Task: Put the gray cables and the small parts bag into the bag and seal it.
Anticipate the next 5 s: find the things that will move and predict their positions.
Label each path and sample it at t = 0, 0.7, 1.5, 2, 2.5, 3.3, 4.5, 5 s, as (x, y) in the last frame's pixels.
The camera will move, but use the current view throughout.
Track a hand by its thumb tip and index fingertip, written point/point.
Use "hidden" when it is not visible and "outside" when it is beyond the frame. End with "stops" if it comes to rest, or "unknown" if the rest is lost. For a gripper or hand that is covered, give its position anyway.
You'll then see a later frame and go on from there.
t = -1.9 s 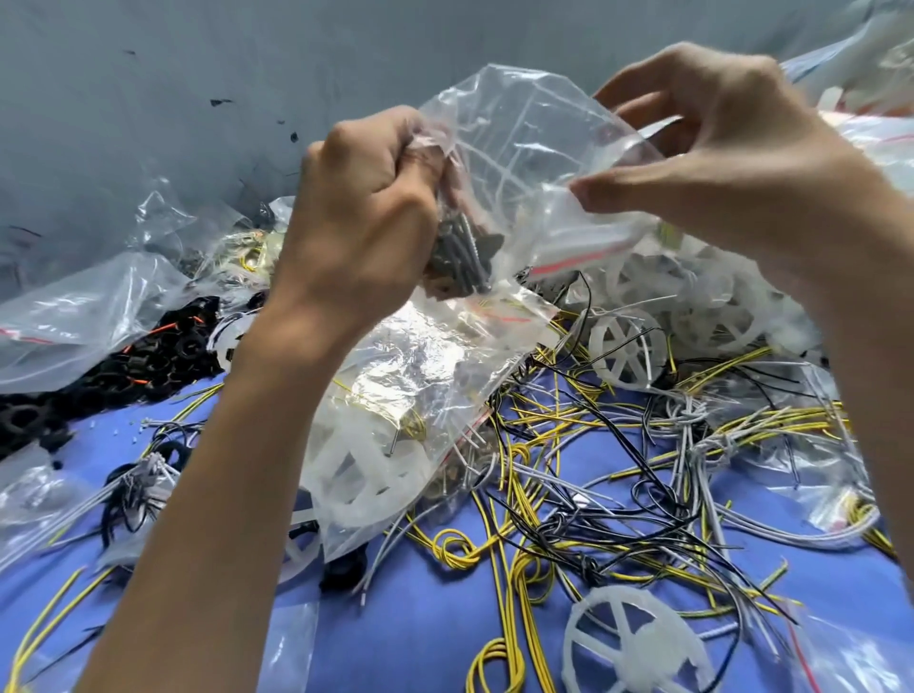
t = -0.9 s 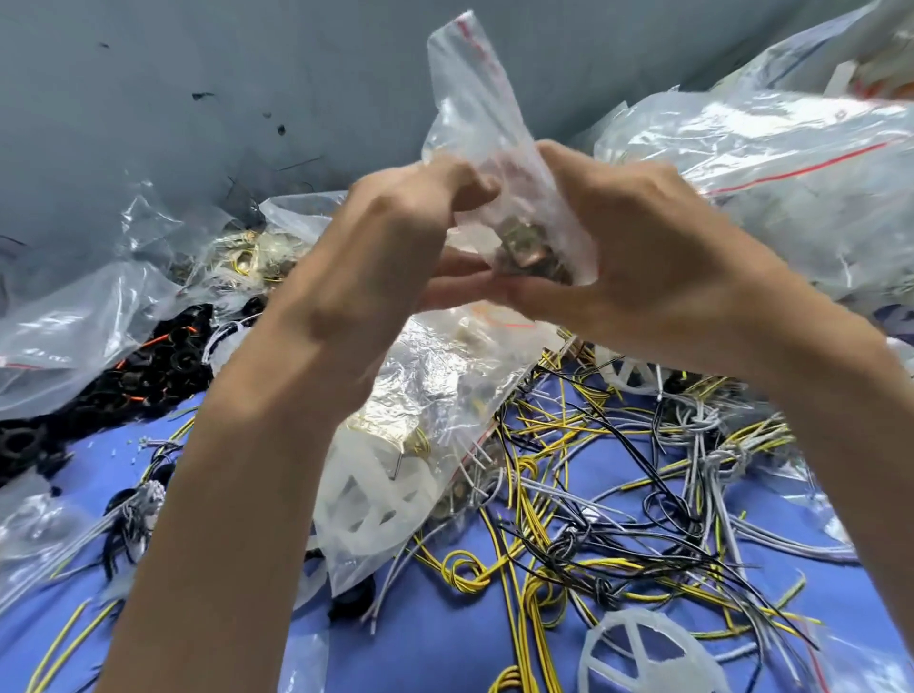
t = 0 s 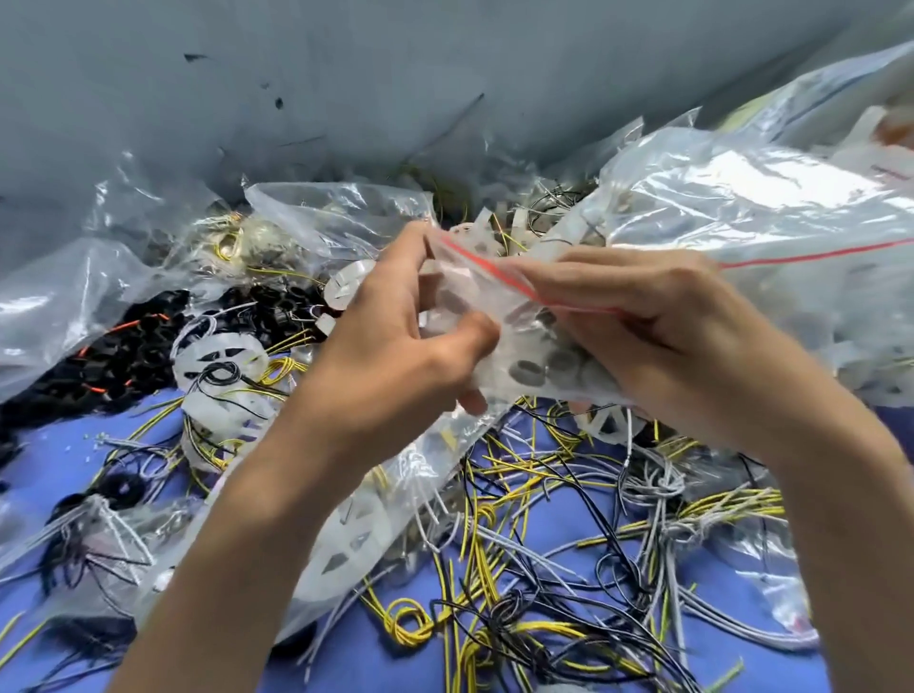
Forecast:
small zip bag of metal parts: (528, 329) (520, 355) (533, 299) (534, 389) (347, 531) (384, 545) stops
large zip bag of wheels and cables: (393, 500) (393, 500) (380, 518) (378, 570) (359, 514) (391, 480) (399, 481) (402, 482)
left hand: (507, 325)/(497, 274) (508, 348)/(554, 306) (474, 349)/(484, 369) (527, 404)/(539, 437) (424, 294)/(450, 320) (346, 253)/(325, 277) (335, 259)/(310, 229) (381, 300)/(386, 267)
right hand: (549, 306)/(473, 264) (485, 401)/(445, 305) (524, 323)/(500, 300) (498, 397)/(472, 407) (433, 425)/(435, 411) (536, 380)/(560, 396) (555, 400)/(600, 432) (516, 381)/(541, 428)

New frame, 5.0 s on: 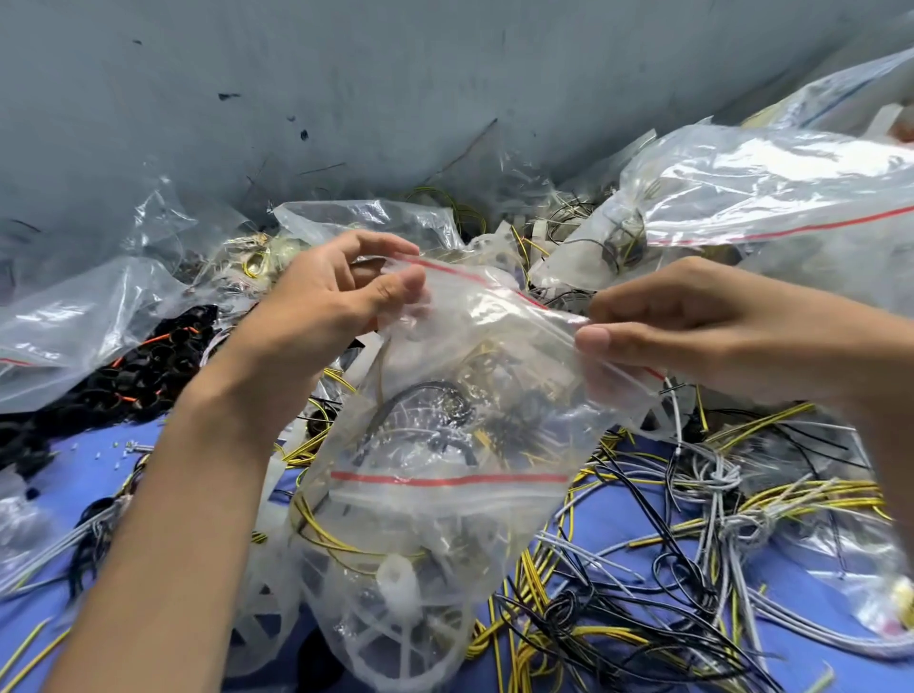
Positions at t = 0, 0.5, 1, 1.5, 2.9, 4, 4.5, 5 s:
small zip bag of metal parts: (440, 522) (441, 530) (450, 545) (456, 560) (497, 512) hidden hidden hidden
large zip bag of wheels and cables: (450, 457) (455, 463) (480, 461) (500, 476) (521, 425) hidden hidden (731, 236)
clear zip bag with red strip: (79, 332) (79, 332) (79, 332) (79, 332) (79, 332) (79, 332) (79, 332) (42, 335)
left hand: (422, 277)/(424, 250) (423, 273)/(417, 215) (467, 302)/(468, 256) (493, 322)/(508, 268) (514, 388)/(485, 389) (460, 277)/(466, 285) (392, 276)/(403, 284) (201, 325)/(175, 313)
right hand: (570, 340)/(595, 395) (556, 368)/(612, 400) (541, 352)/(588, 391) (524, 357)/(590, 398) (561, 255)/(572, 299) unknown

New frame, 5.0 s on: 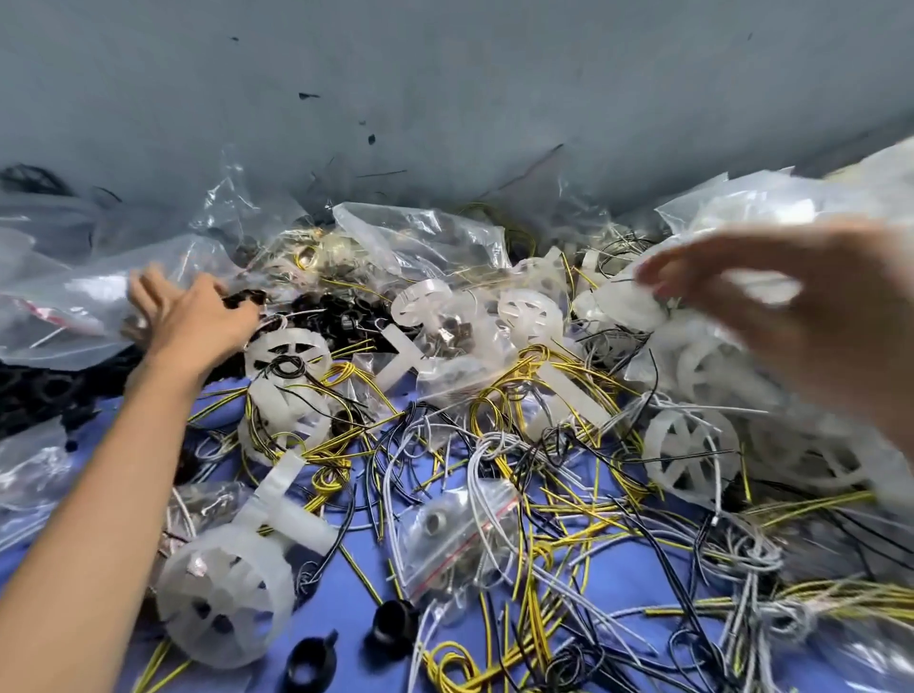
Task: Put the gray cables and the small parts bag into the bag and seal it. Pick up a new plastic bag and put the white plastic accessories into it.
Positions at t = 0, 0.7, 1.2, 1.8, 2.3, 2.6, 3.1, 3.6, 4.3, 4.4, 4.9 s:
clear zip bag with red strip: (107, 300) (287, 268) (546, 330) (521, 387) (505, 370) (498, 309) (511, 345) (496, 376) (491, 344) (490, 343) (461, 341)
white plastic spoked wheel: (557, 403) (557, 403) (557, 403) (557, 403) (567, 405) (573, 406) (584, 407) (573, 423) (609, 307) (638, 254) (548, 280)
left hand: (249, 310)/(227, 295) (299, 253)/(288, 272) (600, 229)/(583, 242) (506, 312)/(500, 310) (458, 286)/(513, 267) (400, 266)/(496, 210) (426, 294)/(518, 266) (432, 354)/(518, 307) (410, 329)/(517, 260) (411, 327)/(516, 252) (431, 293)/(538, 226)
right hand: (649, 313)/(620, 332) (509, 454)/(488, 442) (529, 340)/(544, 332) (553, 339)/(551, 271) (552, 363)/(547, 339) (517, 434)/(537, 387) (556, 430)/(570, 390) (543, 447)/(554, 399) (569, 361)/(574, 245) (572, 290)/(620, 164) (506, 346)/(545, 180)

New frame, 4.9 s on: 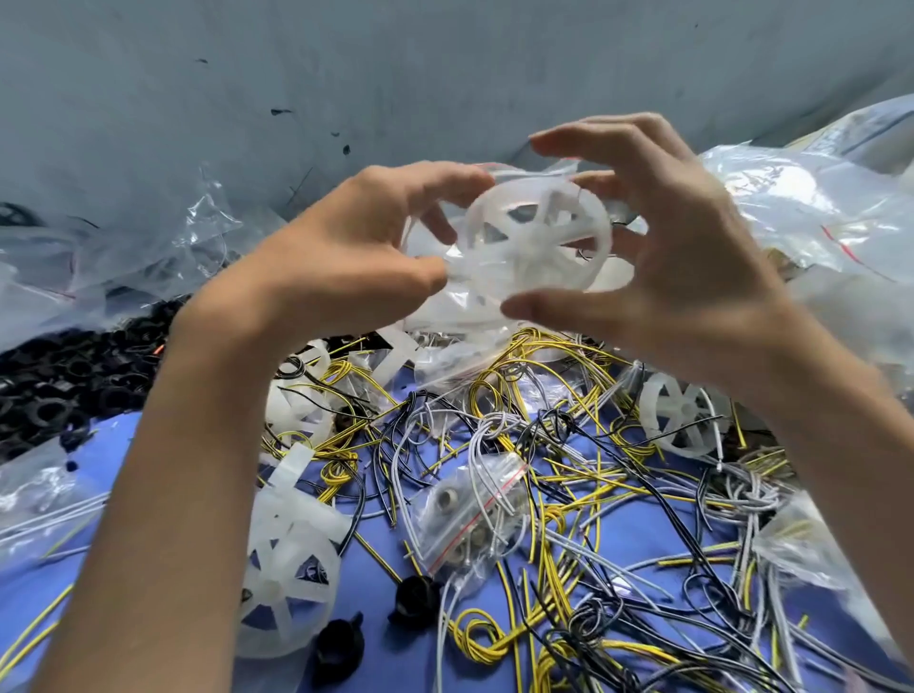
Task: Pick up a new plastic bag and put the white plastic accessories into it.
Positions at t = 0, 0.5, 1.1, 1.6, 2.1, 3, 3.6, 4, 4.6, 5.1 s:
clear zip bag with red strip: (464, 279) (494, 269) (469, 303) (513, 309) (514, 290) (522, 297) (505, 334) (503, 345) (461, 378) (497, 321)
white plastic spoked wheel: (536, 240) (518, 269) (469, 324) (484, 339) (485, 341) (489, 351) (499, 367) (498, 372) (480, 385) (476, 379)
white plastic spoked wheel: (364, 374) (364, 374) (364, 374) (360, 376) (359, 377) (409, 141) (536, 112) (555, 121) (533, 297) (517, 335)
left hand: (424, 267)/(521, 190) (446, 248)/(529, 163) (450, 228)/(516, 153) (406, 371)/(429, 334) (376, 344)/(378, 331) (405, 157)/(398, 152) (511, 211)/(507, 179) (569, 311)/(545, 233) (479, 311)/(533, 284) (449, 236)/(541, 203)
right hand: (502, 300)/(524, 144) (486, 292)/(524, 156) (521, 334)/(487, 204) (526, 344)/(534, 330) (509, 355)/(511, 338) (505, 318)/(531, 178) (603, 159)/(575, 162) (634, 118)/(617, 135) (564, 214)/(549, 245) (489, 285)/(535, 257)

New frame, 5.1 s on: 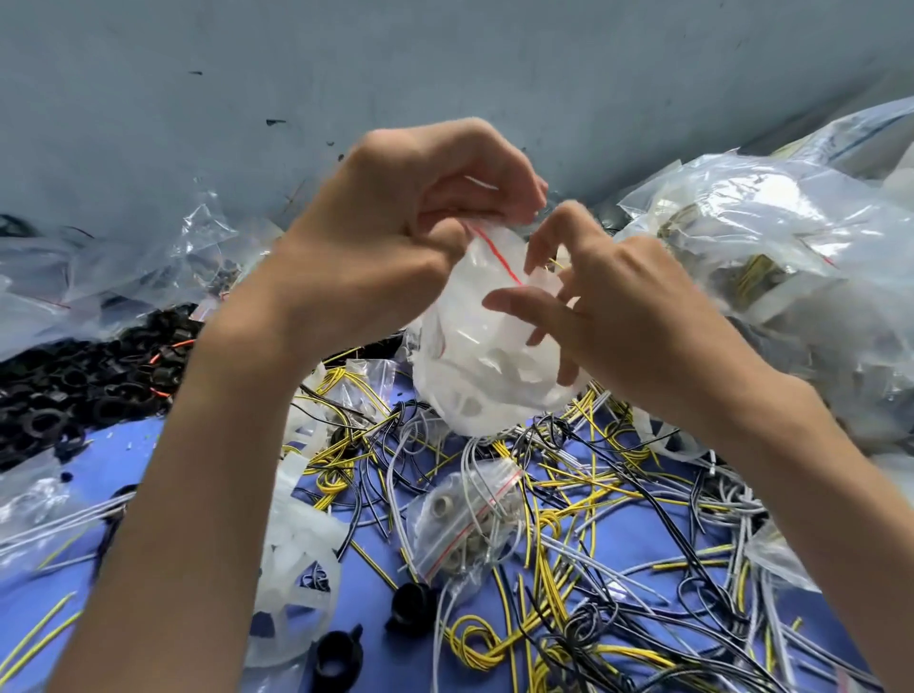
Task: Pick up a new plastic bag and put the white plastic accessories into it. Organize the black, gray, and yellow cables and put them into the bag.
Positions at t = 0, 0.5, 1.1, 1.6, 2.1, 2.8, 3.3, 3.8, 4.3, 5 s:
clear zip bag with red strip: (488, 329) (494, 345) (517, 271) (489, 276) (481, 322) (471, 372) (468, 447) (481, 485) stops
white plastic spoked wheel: (468, 386) (472, 395) (477, 340) (464, 343) (437, 382) (405, 430) (415, 434) (407, 451) stops
white plastic spoked wheel: (507, 343) (497, 360) (499, 305) (484, 309) (471, 354) (455, 407) (479, 412) stops
black cable bundle: (550, 432) (550, 432) (550, 432) (550, 432) (550, 432) (572, 418) (596, 267) (580, 227) (527, 201) (514, 319)
left hand: (440, 246)/(529, 213) (470, 324)/(493, 258) (445, 238)/(515, 206) (430, 168)/(458, 101) unknown
right hand: (479, 294)/(525, 265) (508, 373)/(488, 358) (529, 297)/(541, 143) (524, 276)/(493, 174) unknown

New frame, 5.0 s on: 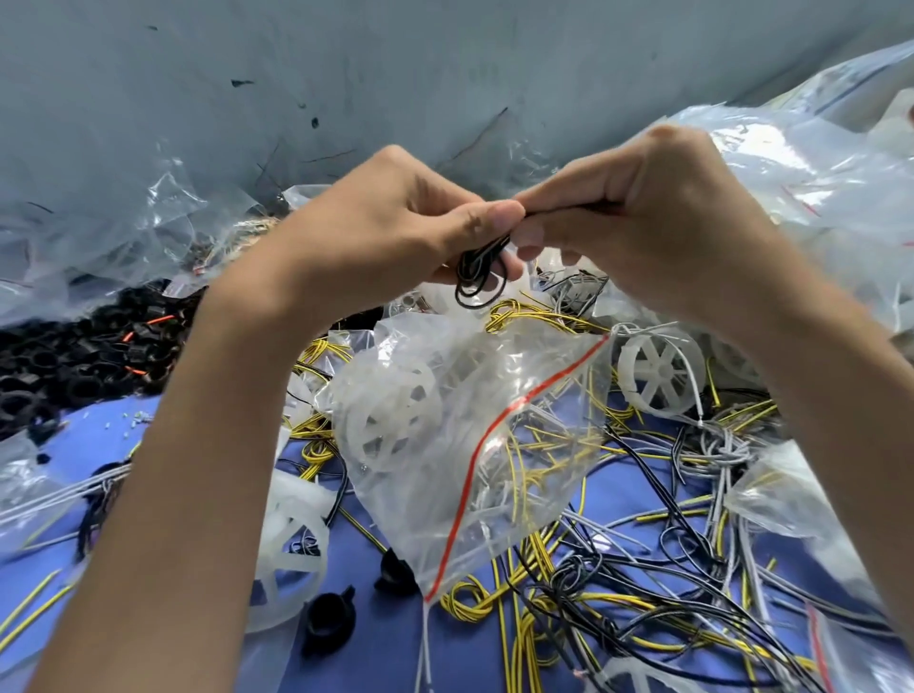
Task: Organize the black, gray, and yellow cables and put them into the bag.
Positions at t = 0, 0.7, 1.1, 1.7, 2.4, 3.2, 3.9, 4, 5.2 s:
clear zip bag with red strip: (464, 443) (464, 443) (464, 443) (464, 443) (464, 443) (464, 443) (421, 353) (424, 346) (409, 318)
white plastic spoked wheel: (390, 414) (390, 414) (390, 414) (390, 414) (390, 414) (390, 414) (399, 401) (395, 405) (400, 390)
white plastic spoked wheel: (461, 369) (461, 369) (461, 369) (461, 369) (461, 369) (461, 369) (469, 375) (452, 368) (407, 333)
black cable bundle: (486, 260) (511, 248) (499, 167) (516, 156) (518, 198) (571, 143) (450, 321) (442, 338) (430, 364)
left hand: (538, 221)/(526, 264) (524, 233)/(541, 235) (484, 158)/(509, 163) (510, 157)/(533, 177) (501, 182)/(547, 157) (722, 300)/(539, 245) (445, 216)/(488, 246) (436, 210)/(488, 239) (332, 234)/(405, 212)
right hand: (507, 228)/(485, 208) (527, 157)/(509, 140) (489, 183)/(509, 110) (523, 157)/(526, 105) (522, 176)/(523, 126) (572, 97)/(586, 39) (430, 341)/(417, 301) (443, 373)/(397, 320) (532, 396)/(498, 367)

